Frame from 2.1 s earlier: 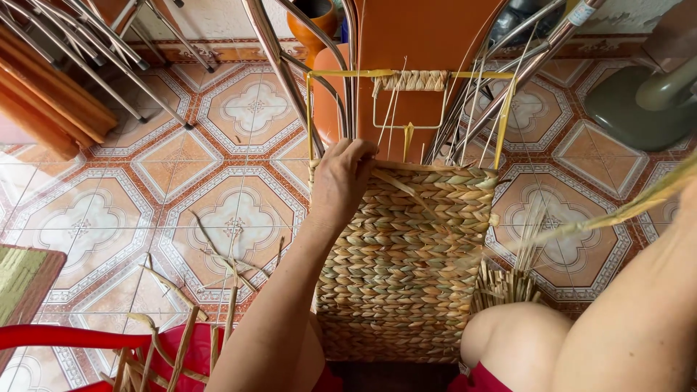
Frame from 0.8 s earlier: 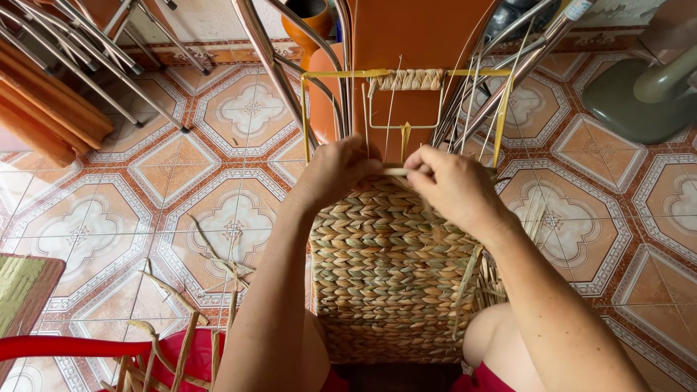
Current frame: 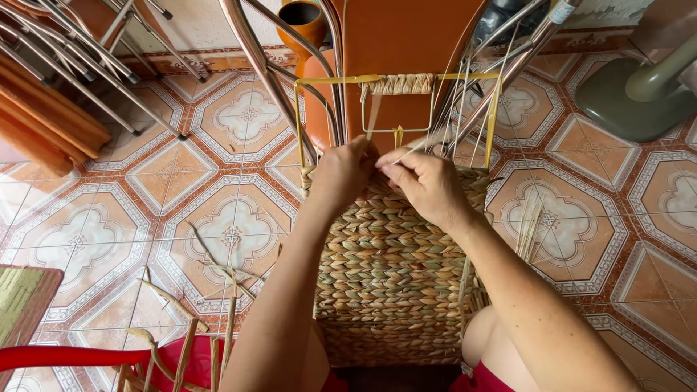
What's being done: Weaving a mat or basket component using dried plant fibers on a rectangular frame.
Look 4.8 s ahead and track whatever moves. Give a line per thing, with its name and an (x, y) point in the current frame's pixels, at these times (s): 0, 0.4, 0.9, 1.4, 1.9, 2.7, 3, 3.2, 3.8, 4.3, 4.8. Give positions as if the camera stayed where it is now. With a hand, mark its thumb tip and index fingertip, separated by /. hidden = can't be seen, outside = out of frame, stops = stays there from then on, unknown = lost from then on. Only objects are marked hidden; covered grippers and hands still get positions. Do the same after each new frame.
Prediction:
long greenish fiber strand: (468, 261) (472, 236) (469, 249) (458, 236) (423, 116) (374, 169) (373, 171) (377, 160) (390, 155) (417, 161) (453, 167)
left hand: (374, 156)/(370, 158) (379, 150)/(381, 153) (383, 149)/(376, 139) (390, 160)/(381, 161) (386, 162)/(376, 163) (383, 159)/(383, 151) (383, 163)/(375, 152) (380, 158)/(371, 155) (377, 152)/(371, 155) (373, 152)/(369, 157) (374, 148)/(369, 148)
right hand: (390, 163)/(385, 160) (420, 172)/(431, 170) (413, 173)/(421, 169) (418, 141)/(428, 139) (400, 157)/(394, 146) (423, 147)/(422, 135) (405, 150)/(410, 143) (426, 133)/(430, 135) (454, 140)/(449, 146) (455, 167)/(451, 172) (499, 150)/(484, 154)

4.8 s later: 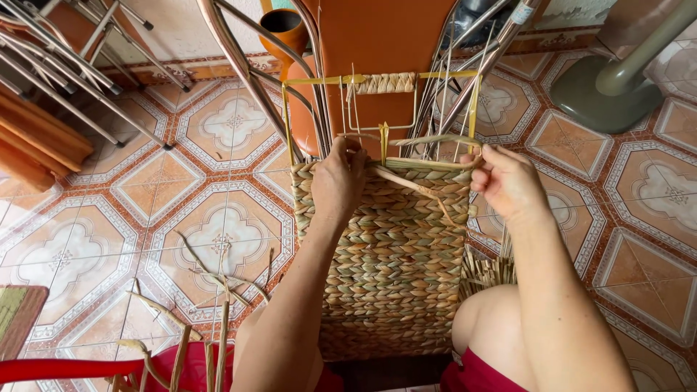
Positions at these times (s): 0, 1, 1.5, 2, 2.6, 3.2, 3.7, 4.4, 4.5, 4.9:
long greenish fiber strand: (436, 166) (453, 167) (410, 178) (427, 226) (428, 210) (421, 157) (445, 141) (499, 136) (502, 139) (437, 162)
left hand: (359, 150)/(354, 151) (378, 164)/(383, 156) (386, 155)/(380, 150) (389, 153)/(388, 150) (395, 152)/(394, 149) (404, 164)/(399, 159) (395, 155)/(392, 151) (411, 159)/(411, 153) (411, 158)/(407, 154) (386, 136)/(390, 133)
right hand: (478, 148)/(465, 152) (397, 184)/(401, 180) (415, 156)/(419, 155) (400, 168)/(401, 170) (424, 168)/(438, 165) (425, 156)/(427, 153) (411, 144)/(411, 136) (447, 156)/(449, 129) (445, 163)/(448, 136) (451, 171)/(465, 172)

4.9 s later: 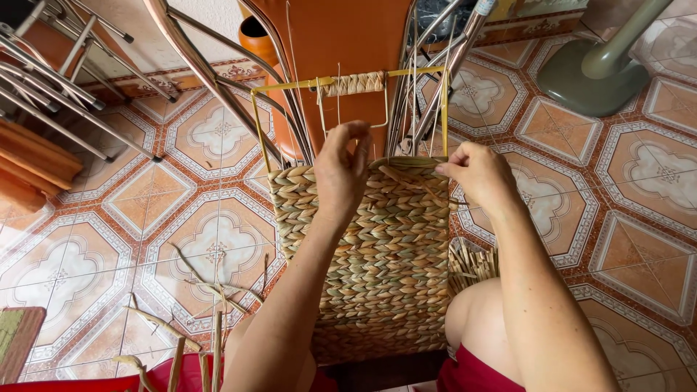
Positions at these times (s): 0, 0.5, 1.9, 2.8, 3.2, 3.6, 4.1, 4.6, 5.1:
long greenish fiber strand: (423, 162) (402, 164) (417, 160) (423, 185) (429, 191) stops
left hand: (367, 140)/(371, 137) (388, 149)/(384, 146) (399, 159)/(397, 148) (395, 160)/(396, 162) (397, 167)/(399, 165) (398, 166)/(400, 163) (392, 161)/(382, 153) (388, 159)/(385, 149) (373, 146)/(375, 144)
right hand: (437, 170)/(451, 170) (402, 192)/(413, 184) (414, 167)/(420, 153) (447, 266)/(447, 268) (437, 287)/(430, 294) (440, 290)/(431, 299) (449, 293)/(440, 302) (459, 259)/(450, 263) (499, 232)/(499, 224)

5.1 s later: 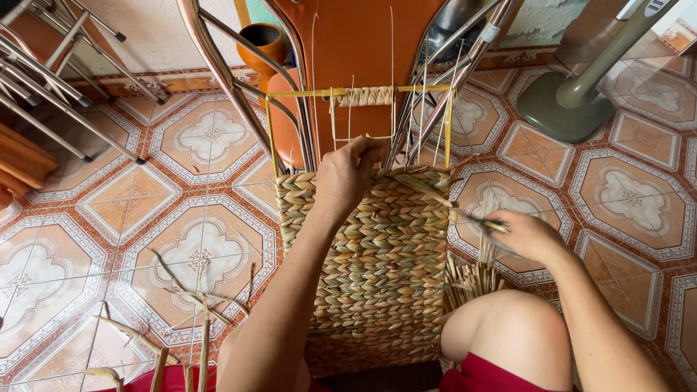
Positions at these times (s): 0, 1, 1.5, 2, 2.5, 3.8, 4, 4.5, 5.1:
metal scissors: (482, 223) (459, 148) (444, 152) (448, 151) (444, 151) (446, 157) (458, 151) (468, 234) (448, 265)
long greenish fiber strand: (427, 191) (437, 218) (431, 219) (432, 218) (428, 219) (427, 224) stops
left hand: (376, 149)/(376, 148) (384, 157)/(382, 156) (393, 159)/(390, 156) (399, 161)/(395, 146) (393, 160)/(391, 158) (388, 164)/(385, 149) (388, 164)/(386, 165) stops
right hand: (487, 235)/(486, 229) (452, 171)/(468, 149) (445, 173)/(458, 152) (443, 175)/(458, 153) (440, 176)/(457, 157) (437, 178)/(449, 156) (448, 172)/(454, 159) (453, 243)/(466, 237) (437, 271)/(435, 264)

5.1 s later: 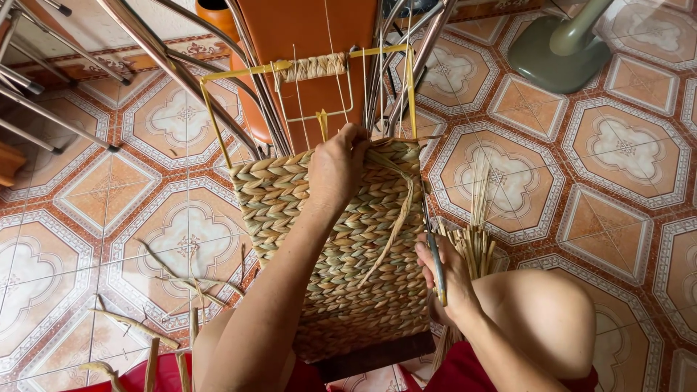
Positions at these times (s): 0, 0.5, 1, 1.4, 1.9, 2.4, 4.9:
metal scissors: (431, 242) (436, 233) (440, 229) (432, 270) hidden hidden hidden
left hand: (364, 139)/(363, 137) (365, 141)/(364, 139) (364, 140)/(363, 139) (365, 139)/(367, 137) (364, 143)/(367, 140) (362, 142)/(365, 140) (6, 377)/(27, 358)
right hand: (420, 249)/(419, 241) (424, 246)/(424, 239) (427, 239)/(428, 236) (429, 250)/(425, 252) (409, 264)/(411, 260) (458, 152)/(455, 154) (382, 145)/(381, 143)

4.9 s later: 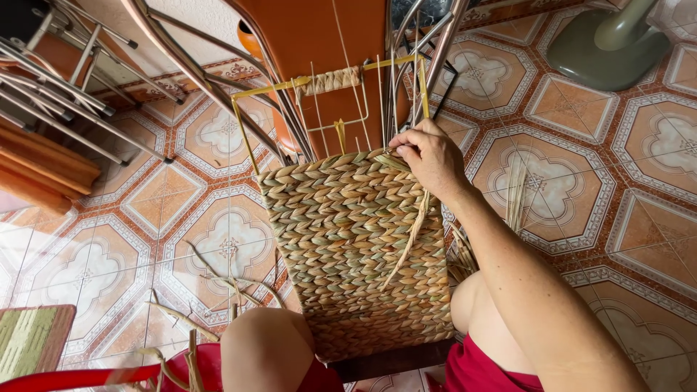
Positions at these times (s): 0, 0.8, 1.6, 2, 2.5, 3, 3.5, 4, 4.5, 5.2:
long greenish fiber strand: (421, 210) (421, 210) (421, 210) (421, 210) (421, 210) (426, 211) (424, 211) (419, 152) (462, 120) (469, 94)
long tan fiber strand: hidden (379, 148) (391, 183) (386, 184) (430, 193) (406, 147) (481, 181) (433, 166) (429, 175) (425, 188)
short tan fiber strand: hidden (361, 228) (369, 226) (375, 226) (381, 234) (379, 271) stops
left hand: (66, 350)/(83, 335) (355, 166)/(366, 161) (368, 176)/(380, 168) (375, 171)/(384, 176) (384, 197)/(385, 196) (390, 152)/(383, 152) (384, 153)/(377, 153) (391, 146)/(391, 147) (390, 142)/(389, 143) (407, 146)/(414, 138)
right hand: (399, 150)/(398, 148) (403, 130)/(398, 133) (400, 147)/(392, 134) (385, 151)/(378, 146) (425, 124)/(413, 128) (413, 150)/(413, 146) (395, 156)/(399, 149) (439, 151)/(433, 150) (420, 142)/(411, 133) (436, 142)/(433, 121)

